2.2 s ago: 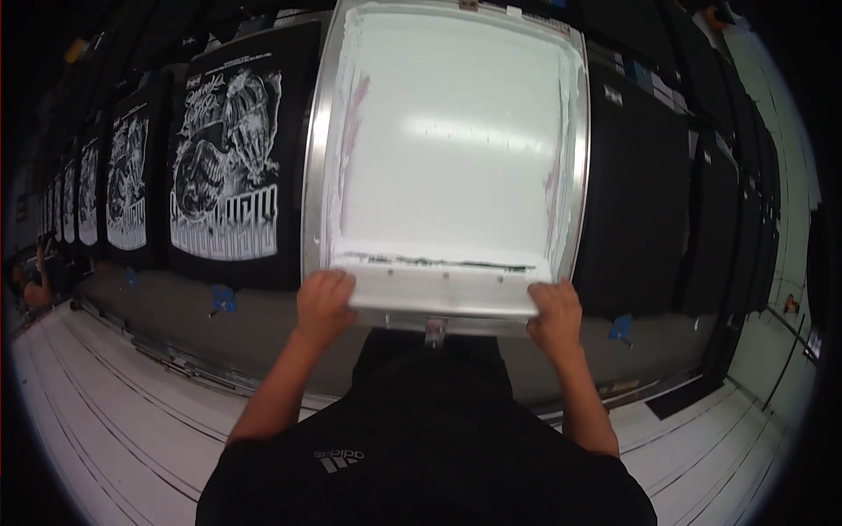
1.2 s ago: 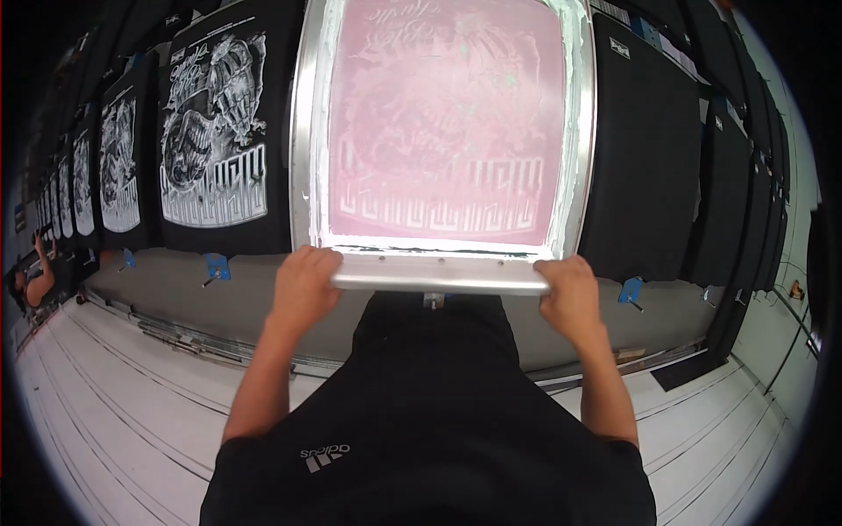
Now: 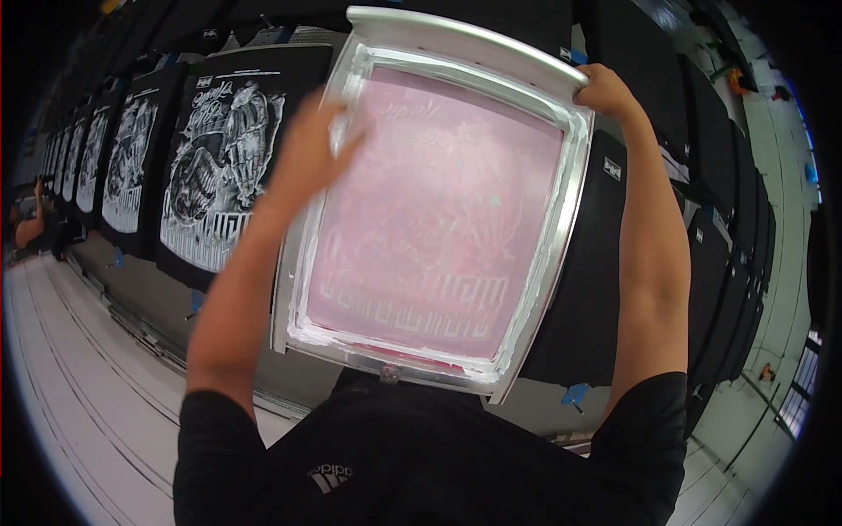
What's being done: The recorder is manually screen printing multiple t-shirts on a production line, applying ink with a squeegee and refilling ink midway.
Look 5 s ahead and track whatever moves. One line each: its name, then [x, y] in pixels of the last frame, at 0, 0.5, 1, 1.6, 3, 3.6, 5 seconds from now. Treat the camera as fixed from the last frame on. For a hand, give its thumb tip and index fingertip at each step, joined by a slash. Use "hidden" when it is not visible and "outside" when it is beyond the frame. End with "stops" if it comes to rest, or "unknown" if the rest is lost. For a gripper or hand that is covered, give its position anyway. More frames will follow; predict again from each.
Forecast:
aluminum screen printing frame: [437, 213] [422, 214] [427, 225] [439, 247] [610, 288] [606, 279] [582, 258]
metal-handled squeegee: [471, 53] [447, 61] [403, 335] [404, 345] [596, 347] [594, 340] [617, 365]
left hand: [368, 149]/[358, 133] [389, 394]/[386, 397] [396, 380]/[392, 386] [267, 329]/[269, 327] [505, 331]/[496, 316] [506, 329]/[494, 311] [558, 364]/[572, 353]
right hand: [582, 100]/[571, 81] [515, 79]/[505, 60] [456, 356]/[444, 338] [496, 376]/[503, 357] [650, 367]/[653, 354] [645, 365]/[648, 354] [655, 371]/[657, 360]

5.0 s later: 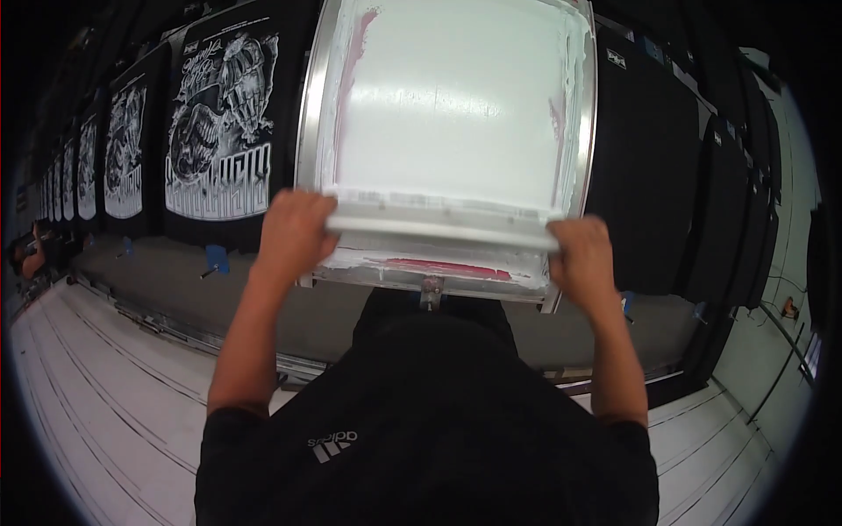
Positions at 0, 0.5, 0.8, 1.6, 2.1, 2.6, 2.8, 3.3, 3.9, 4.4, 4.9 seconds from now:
metal-handled squeegee: [445, 226] [438, 290] [453, 98] [442, 278] [455, 114] outside outside outside [440, 278] [465, 18] [458, 61]
left hand: [329, 226]/[332, 207] [340, 290]/[346, 272] [350, 99]/[354, 85] [338, 283]/[343, 266] [349, 114]/[357, 98] outside [421, 240]/[406, 239] [432, 318]/[426, 324] [430, 309]/[430, 309] [424, 185]/[403, 176] [359, 71]/[369, 47]
right hand: [563, 249]/[554, 226] [533, 307]/[528, 284] [560, 135]/[551, 108] [545, 298]/[533, 275] [560, 150]/[551, 124] [573, 6]/outside [570, 5]/outside [514, 7]/outside [492, 293]/[479, 277] [502, 30]/[491, 20] [556, 89]/[548, 76]

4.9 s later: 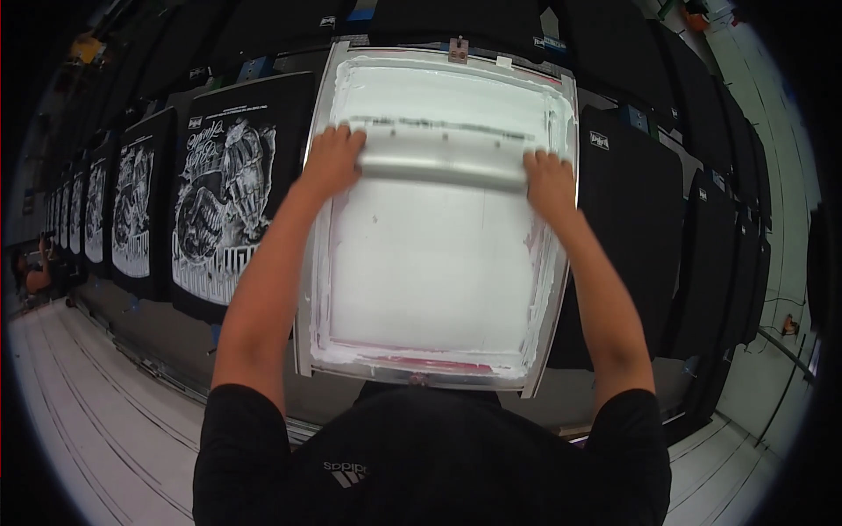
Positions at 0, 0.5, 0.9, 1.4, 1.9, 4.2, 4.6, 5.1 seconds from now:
aluminum screen printing frame: [439, 213] [439, 213] [439, 213] [439, 213] [439, 213] [438, 225] [434, 261] [457, 245]
metal-handled squeegee: [443, 155] [421, 375] [427, 332] [454, 77] [426, 368] [424, 377] [419, 350] [442, 345]
left hand: [350, 166]/[358, 142] [332, 374]/[334, 358] [331, 330]/[337, 315] [367, 90]/[359, 74] [330, 369]/[336, 354] [424, 384]/[422, 382] [382, 381]/[372, 382] [289, 322]/[293, 309]
right hand: [538, 176]/[531, 162] [518, 390]/[509, 372] [523, 353]/[516, 330] [546, 107]/[535, 88] [526, 379]/[515, 358] [473, 387]/[461, 375] [524, 369]/[527, 352] [551, 354]/[555, 336]

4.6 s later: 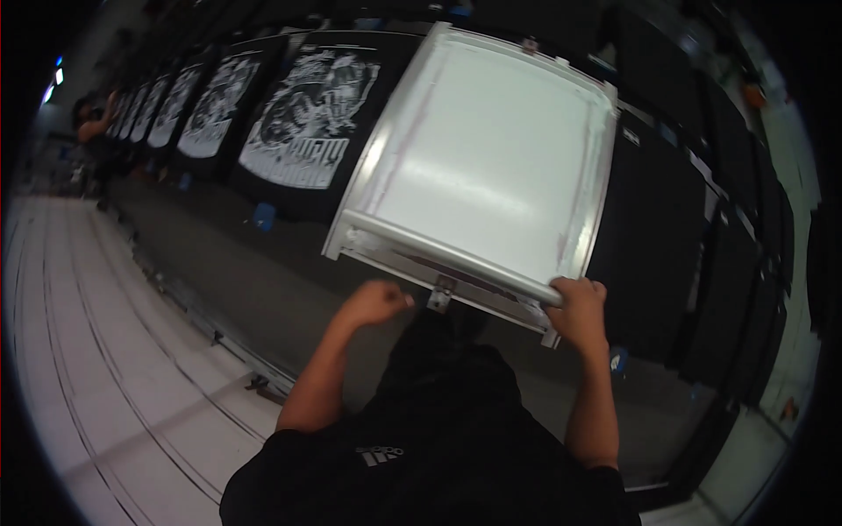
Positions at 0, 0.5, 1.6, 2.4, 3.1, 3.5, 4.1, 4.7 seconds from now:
aluminum screen printing frame: [484, 178] [505, 173] [638, 248] [636, 238] stops
metal-handled squeegee: [450, 260] [475, 255] [628, 302] [635, 335] [655, 193] [638, 346] [646, 282] [668, 178]
left hand: [404, 289]/[392, 295] [339, 207]/[345, 202] [542, 258]/[534, 249] [601, 320]/[607, 310] [609, 171]/[617, 160] [582, 333]/[594, 319] [587, 264]/[602, 251] [626, 157]/[618, 142]
right hand: [546, 304]/[551, 286] [573, 296]/[578, 283] [683, 334]/[684, 323] [677, 361]/[675, 350] [688, 225]/[687, 213] [678, 368]/[679, 353] [683, 311]/[683, 296] [706, 216]/[701, 202]

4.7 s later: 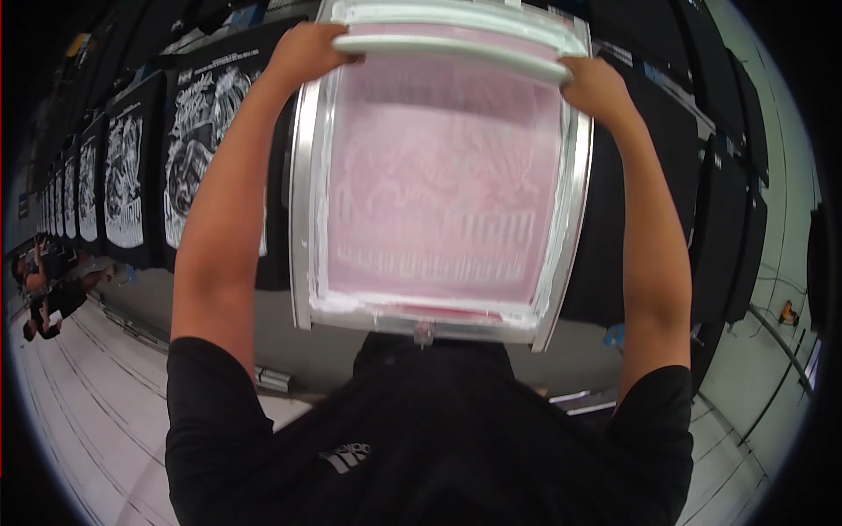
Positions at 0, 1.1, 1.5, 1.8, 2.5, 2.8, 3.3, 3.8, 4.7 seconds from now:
metal-handled squeegee: [454, 55] [466, 20] outside outside [427, 321] [446, 226] [446, 63] [514, 240] [428, 332]
left hand: [352, 66]/[339, 52] [375, 26]/[370, 10] [378, 151]/[367, 140] [425, 355]/[420, 360] [428, 340]/[425, 344] [426, 339]/[426, 340] [426, 348]/[425, 353] [379, 372]/[377, 367] [242, 439]/[209, 439]
right hand: [568, 91]/[558, 71] [567, 60]/[554, 41] [567, 21]/[557, 5] [533, 9]/outside [483, 339]/[469, 321] [525, 246]/[509, 223] [508, 78]/[495, 63] [500, 287]/[501, 258] [412, 324]/[404, 317]

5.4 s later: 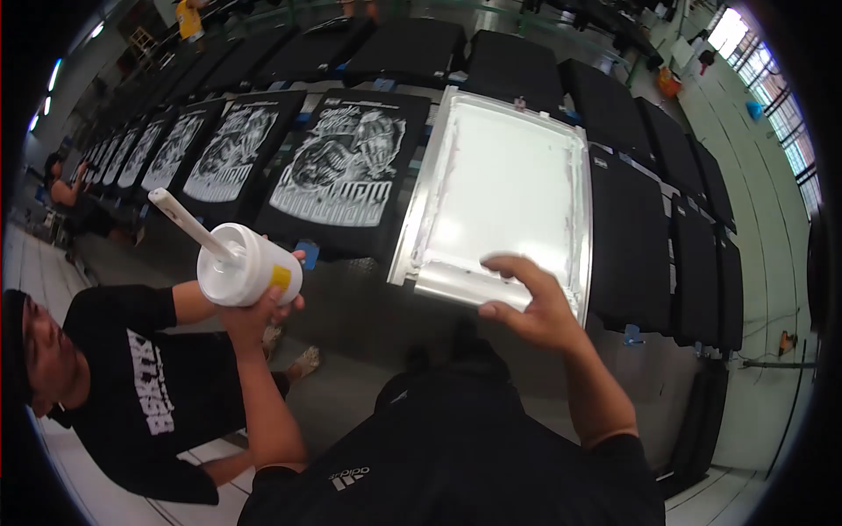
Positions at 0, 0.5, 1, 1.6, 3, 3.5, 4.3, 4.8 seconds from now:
white plastic ink tub: [250, 268] [511, 234] [546, 204] [529, 205] [482, 173] [472, 160] [469, 187] [458, 206]
white ink spatula: [191, 226] [604, 156] [612, 130] [592, 128] [551, 172] [562, 175] [553, 116] [554, 126]
left hand: [286, 286]/[284, 253] [511, 272]/[484, 212] [541, 242]/[526, 190] [526, 242]/[512, 192] [475, 206]/[476, 162] [469, 191]/[451, 150] [480, 219]/[442, 180] [470, 236]/[433, 190]
right hand: [481, 315]/[486, 267] [568, 158]/[556, 184] [610, 133]/[603, 161] [593, 142]/[586, 172] [558, 202]/[548, 196] [577, 202]/[565, 204] [572, 142]/[567, 132] [576, 152]/[570, 142]

